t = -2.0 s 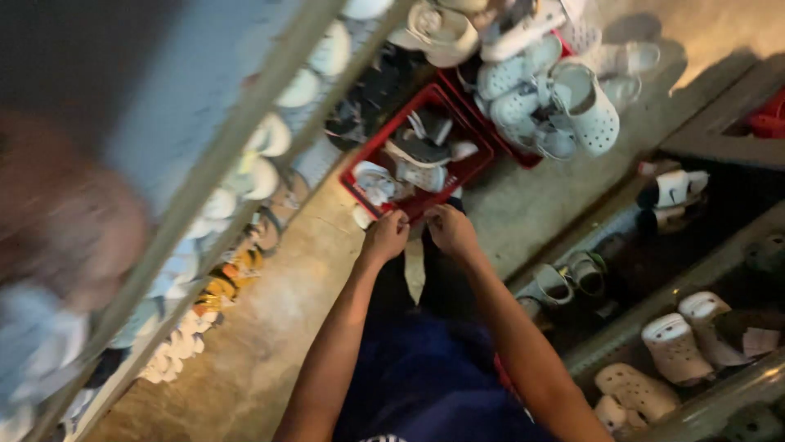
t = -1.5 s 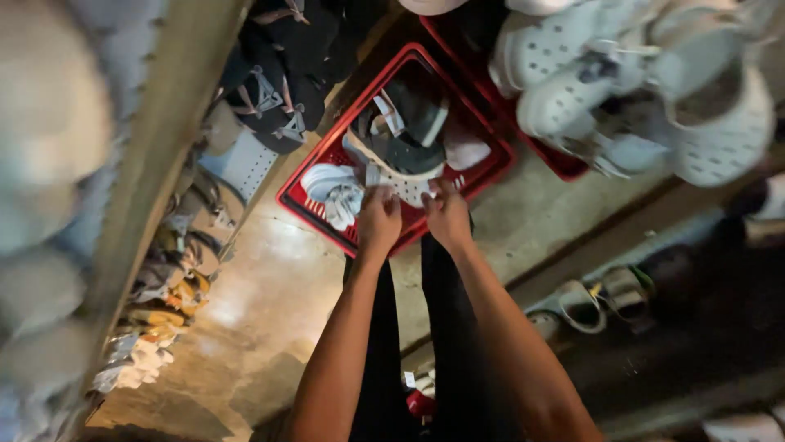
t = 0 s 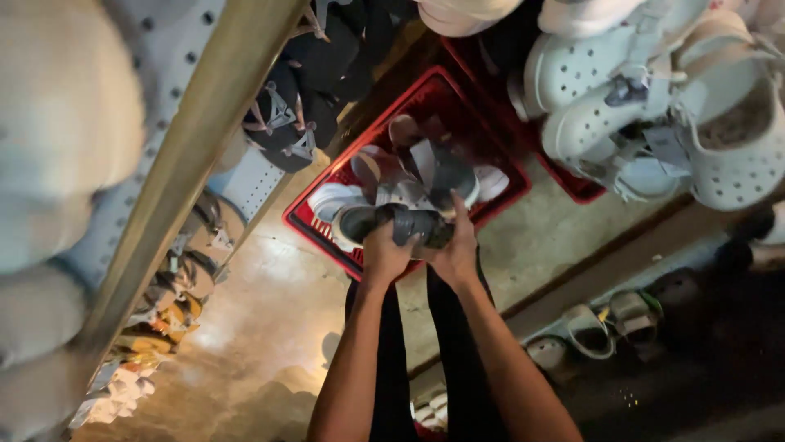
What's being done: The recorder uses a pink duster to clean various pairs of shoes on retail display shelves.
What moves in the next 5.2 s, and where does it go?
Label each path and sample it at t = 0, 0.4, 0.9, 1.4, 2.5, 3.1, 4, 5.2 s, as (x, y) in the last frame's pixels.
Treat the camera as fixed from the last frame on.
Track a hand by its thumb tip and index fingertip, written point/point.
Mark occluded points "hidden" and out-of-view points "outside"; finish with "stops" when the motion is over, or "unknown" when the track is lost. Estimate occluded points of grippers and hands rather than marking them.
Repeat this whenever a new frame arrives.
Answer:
dark gray clog with white sole: (392, 228) (380, 293) (282, 358) outside outside outside outside outside
left hand: (418, 236)/(406, 223) (388, 324)/(348, 286) outside unknown
right hand: (412, 243)/(452, 192) (405, 331)/(434, 285) outside unknown

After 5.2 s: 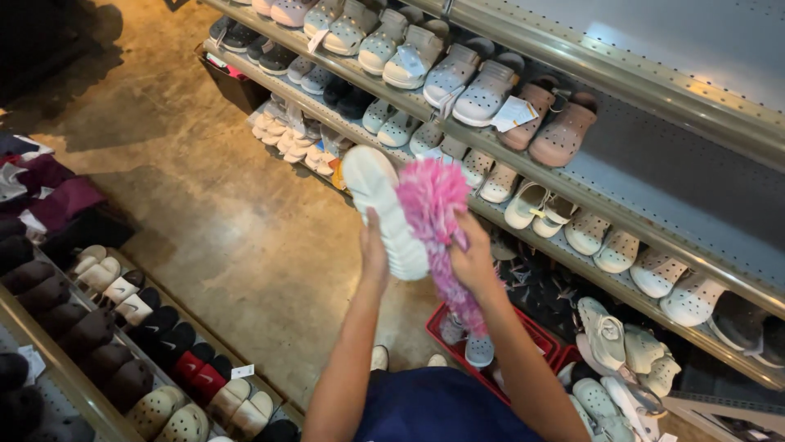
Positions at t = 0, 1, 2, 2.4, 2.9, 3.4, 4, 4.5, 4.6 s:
pink fluffy duster with black handle: (446, 246) (440, 250) (460, 245) (455, 261) (430, 230) (427, 259) (456, 222) (413, 258) (419, 260)
dark gray clog with white sole: (385, 215) (375, 219) (412, 231) (364, 199) (387, 228) (385, 206) (396, 218) (416, 195) (405, 195)
left hand: (369, 212)/(389, 204) (370, 228)/(386, 205) (421, 223)/(418, 214) (370, 201)/(363, 192) (396, 231)/(390, 210) (367, 198)/(377, 199) (407, 217)/(403, 217) (380, 203)/(392, 204) (372, 202)/(386, 199)
right hand: (454, 239)/(448, 221) (434, 242)/(437, 218) (440, 231)/(442, 211) (432, 262)/(432, 242) (406, 226)/(408, 203) (411, 258)/(437, 215) (457, 216)/(475, 200) (417, 263)/(421, 239) (422, 267)/(425, 246)

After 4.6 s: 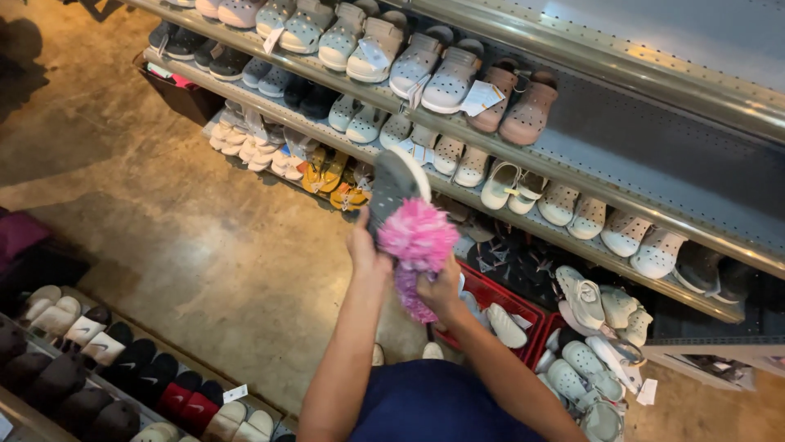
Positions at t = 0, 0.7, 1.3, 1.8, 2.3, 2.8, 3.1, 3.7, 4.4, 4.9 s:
pink fluffy duster with black handle: (417, 260) (431, 233) (456, 240) (438, 224) (445, 254) (428, 258) (443, 218) (439, 220) (451, 224) (455, 215)
dark gray clog with white sole: (396, 196) (390, 201) (375, 215) (416, 249) (384, 203) (394, 231) (403, 222) (393, 204) (409, 210) (406, 215)
left hand: (363, 208)/(377, 203) (364, 212)/(373, 210) (391, 236)/(388, 229) (414, 269)/(415, 253) (383, 232)/(370, 218) (381, 229)/(396, 219) (389, 229)/(396, 213) (375, 208)/(395, 194) (379, 212)/(402, 203) (402, 211)/(410, 206)
right hand: (424, 268)/(425, 248) (441, 242)/(441, 237) (467, 245)/(468, 225) (431, 215)/(424, 196) (447, 238)/(441, 210) (431, 246)/(416, 225) (445, 215)/(439, 193) (441, 215)/(434, 195) (456, 207)/(455, 190) (455, 201)/(464, 170)

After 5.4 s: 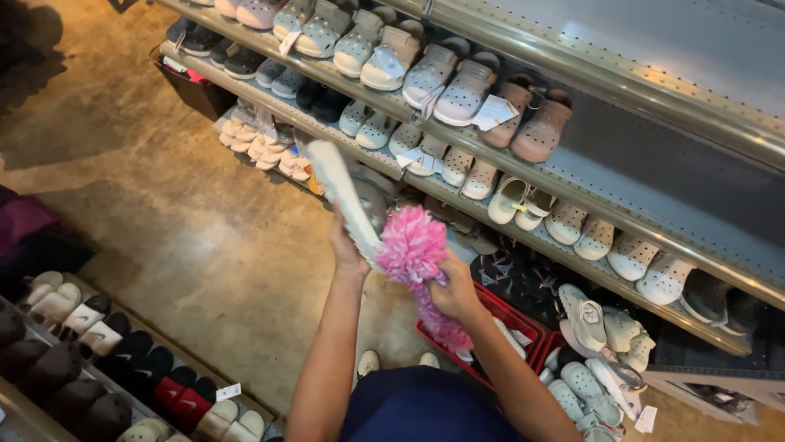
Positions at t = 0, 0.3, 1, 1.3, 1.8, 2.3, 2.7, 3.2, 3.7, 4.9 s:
pink fluffy duster with black handle: (427, 280) (437, 236) (431, 248) (465, 255) (458, 261) (512, 255) (556, 310) (537, 251) (510, 259) (512, 252)
dark gray clog with white sole: (353, 209) (388, 220) (397, 207) (414, 231) (427, 238) (452, 250) (472, 246) (483, 257) (475, 194) (463, 211)
left hand: (337, 206)/(361, 199) (373, 230)/(388, 229) (404, 228)/(384, 188) (413, 243)/(413, 208) (433, 248)/(429, 218) (442, 220)/(462, 227) (459, 227)/(473, 227) (468, 220)/(484, 231) (457, 166)/(467, 175) (464, 199)/(459, 180)
right hand: (428, 273)/(421, 261) (442, 229)/(437, 206) (431, 233)/(446, 204) (469, 239)/(494, 211) (470, 248)/(505, 217) (505, 240)/(506, 226) (514, 274)/(511, 264) (544, 234)/(545, 220) (511, 253)/(515, 229) (520, 257)/(515, 243)

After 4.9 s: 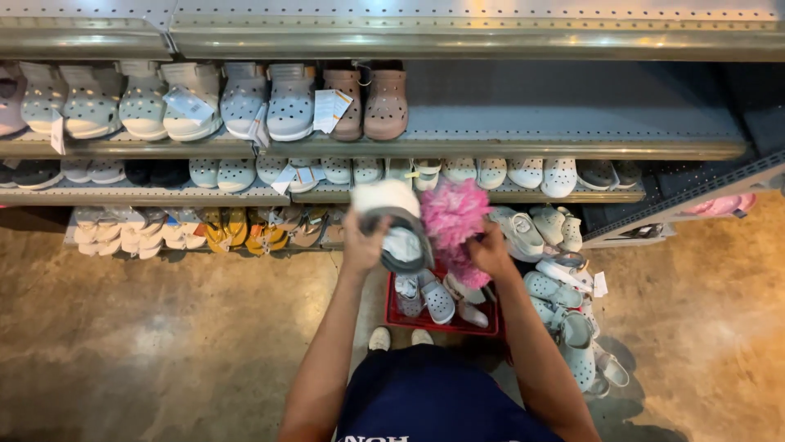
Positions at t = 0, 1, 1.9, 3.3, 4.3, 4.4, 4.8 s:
pink fluffy duster with black handle: (459, 233) (486, 229) (453, 237) (460, 241) (469, 219) (467, 209) (454, 203)
dark gray clog with white sole: (395, 227) (377, 245) (385, 203) (395, 188) (473, 143) (464, 131) (434, 114)
left hand: (389, 217)/(373, 197) (419, 233)/(414, 212) (362, 206)/(360, 176) (385, 168)/(395, 174) (465, 166)/(466, 150) (463, 162)/(466, 141) (447, 163)/(450, 132)
right hand: (467, 234)/(457, 224) (472, 230)/(457, 220) (452, 234)/(439, 226) (437, 243)/(434, 218) (468, 212)/(476, 193) (468, 201)/(477, 181) (468, 175)/(479, 162)

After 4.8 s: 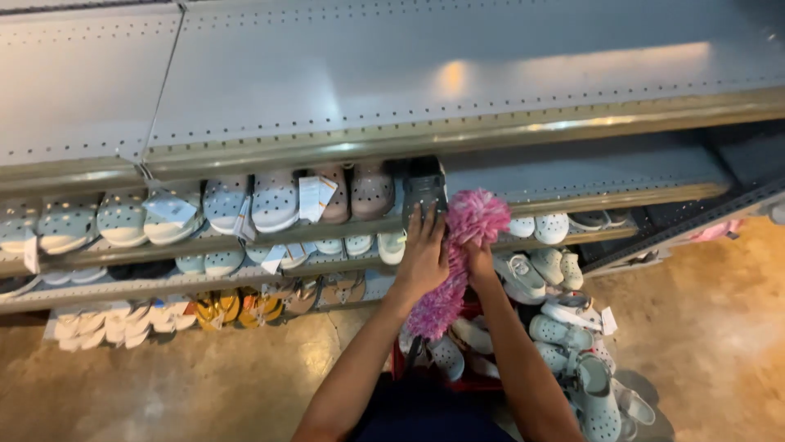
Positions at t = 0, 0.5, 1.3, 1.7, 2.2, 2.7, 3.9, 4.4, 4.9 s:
pink fluffy duster with black handle: (454, 268) (450, 246) (475, 295) (507, 372) (520, 360) (512, 357) (554, 369) (519, 355) (561, 377)
dark gray clog with white sole and paper tag: (471, 335) (471, 335) (471, 335) (471, 335) (471, 335) (479, 319) (487, 324) (446, 265) (435, 266)
left hand: (443, 244)/(442, 214) (423, 234)/(441, 207) (466, 289)/(464, 270) (490, 347)/(495, 340) (501, 332)/(496, 332) (492, 316)/(503, 322) (464, 319)/(478, 323) (455, 308)/(463, 292) (425, 300)/(438, 274)
right hand: (464, 240)/(474, 224) (455, 222)/(463, 206) (462, 298)/(472, 275) (499, 375)/(516, 346) (522, 355)/(540, 348) (514, 354)/(528, 342) (568, 369)/(578, 345) (539, 343)/(544, 313) (520, 354)/(506, 332)

